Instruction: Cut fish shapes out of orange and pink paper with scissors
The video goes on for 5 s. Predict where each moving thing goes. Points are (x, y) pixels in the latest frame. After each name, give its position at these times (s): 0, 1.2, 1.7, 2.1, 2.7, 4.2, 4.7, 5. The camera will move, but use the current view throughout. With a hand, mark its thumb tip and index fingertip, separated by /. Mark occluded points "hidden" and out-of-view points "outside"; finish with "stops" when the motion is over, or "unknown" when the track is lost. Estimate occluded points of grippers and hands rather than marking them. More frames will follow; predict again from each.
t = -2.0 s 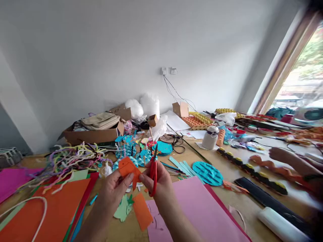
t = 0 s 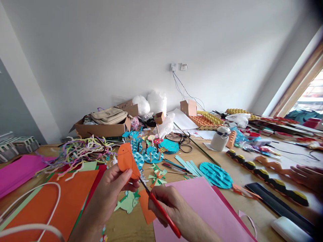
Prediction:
orange paper fish: (128, 162) (129, 163) (130, 163) (130, 164) (132, 165) (136, 169) stops
left hand: (134, 168)/(137, 172) (135, 170)/(138, 173) (136, 171)/(138, 173) (137, 171)/(137, 177) (135, 170)/(139, 171) (141, 175)/(144, 178) stops
right hand: (151, 202)/(158, 215) (150, 201)/(156, 216) (150, 201)/(158, 215) (151, 202)/(159, 215) (153, 201)/(161, 215) (152, 205)/(161, 220) (153, 205)/(163, 220) (154, 205)/(164, 218)

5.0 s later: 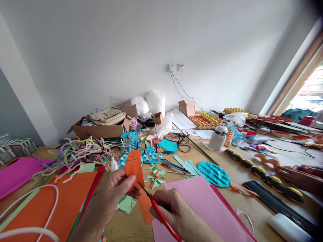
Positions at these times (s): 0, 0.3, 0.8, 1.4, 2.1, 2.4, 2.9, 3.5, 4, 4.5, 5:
left hand: (138, 175)/(142, 178) (139, 175)/(142, 178) (138, 177)/(144, 177) (137, 174)/(140, 177) (141, 173)/(136, 184) (140, 173)/(135, 192) (141, 174)/(135, 191) (142, 175)/(137, 193) (142, 176)/(136, 191) (143, 176)/(139, 188) (142, 177)/(138, 189)
right hand: (152, 205)/(162, 217) (152, 205)/(161, 217) (152, 205)/(161, 217) (152, 205)/(162, 218) (147, 197)/(142, 214) (147, 195)/(144, 212) (148, 197)/(143, 213) (149, 198)/(144, 212) (147, 196)/(147, 212) (149, 196)/(146, 212) (144, 198)/(147, 211)

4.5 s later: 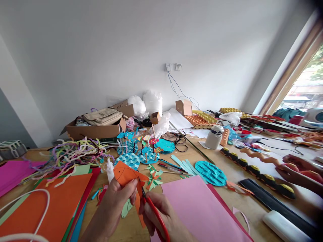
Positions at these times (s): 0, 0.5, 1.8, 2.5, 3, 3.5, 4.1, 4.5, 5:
orange paper fish: (130, 175) (130, 176) (132, 177) (133, 177) (133, 179) stops
right hand: (144, 200)/(141, 216) (139, 202)/(143, 215) (141, 199)/(144, 216) (141, 199)/(150, 216) (140, 201)/(147, 216) (139, 202)/(149, 216) stops

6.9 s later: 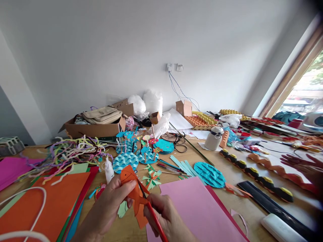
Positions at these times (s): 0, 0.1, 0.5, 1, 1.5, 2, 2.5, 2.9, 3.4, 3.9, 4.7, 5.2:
orange paper fish: (133, 186) (133, 186) (134, 187) (133, 188) (135, 188) (134, 188) (136, 190) (136, 190) (136, 191) (134, 191) (136, 194) (135, 194)
left hand: (138, 180)/(134, 191) (138, 180)/(134, 191) (139, 178)/(134, 191) (138, 179)/(134, 190) (138, 179)/(135, 192) (137, 177)/(136, 185) (139, 179)/(137, 189) (139, 179)/(137, 189) (139, 179)/(141, 185) (141, 177)/(141, 185) (141, 178)/(142, 188) (142, 177)/(139, 188)

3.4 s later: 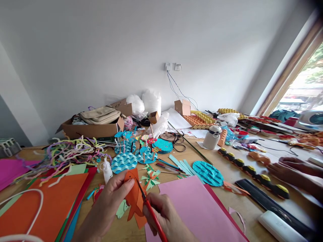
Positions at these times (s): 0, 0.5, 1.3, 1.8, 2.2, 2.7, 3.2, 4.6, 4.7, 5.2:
orange paper fish: (133, 192) (131, 192) (134, 194) (133, 194) (133, 196) (132, 196) (133, 198) (131, 201) stops
left hand: (137, 179)/(139, 185) (139, 177)/(138, 185) (139, 178)/(139, 188) (140, 178)/(136, 189) (140, 179)/(140, 187) (139, 178)/(135, 188) (140, 179)/(138, 187) (139, 178)/(136, 191) (141, 179)/(137, 191) (140, 179)/(139, 189)

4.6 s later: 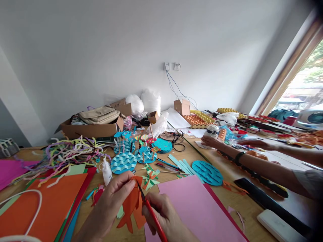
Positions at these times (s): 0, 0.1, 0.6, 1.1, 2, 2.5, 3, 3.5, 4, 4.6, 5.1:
orange paper fish: (130, 201) (130, 201) (130, 201) (129, 203) (126, 206) (119, 212) (123, 219) (126, 224) (110, 239) (109, 218) (126, 211)
red-handled scissors: (150, 208) (150, 208) (150, 209) (149, 208) (149, 209) (152, 213) (161, 219) (166, 224) (157, 237) (151, 217) (143, 200)
left hand: (138, 178)/(135, 191) (140, 179)/(137, 191) (140, 179)/(138, 188) (138, 180)/(136, 191) (138, 180)/(131, 194) (134, 187)/(129, 197) (139, 196)/(133, 205) (144, 203)/(137, 212) (132, 219)/(124, 226) (123, 195)/(123, 197) (130, 189)/(131, 191)
right hand: (141, 205)/(150, 221) (141, 205)/(151, 221) (140, 201)/(150, 220) (140, 201)/(149, 220) (140, 202)/(150, 219) (143, 209)/(155, 222) (151, 218)/(165, 229) (159, 221)/(173, 230) (149, 237)/outside (140, 224)/(146, 228) (129, 209)/(138, 202)

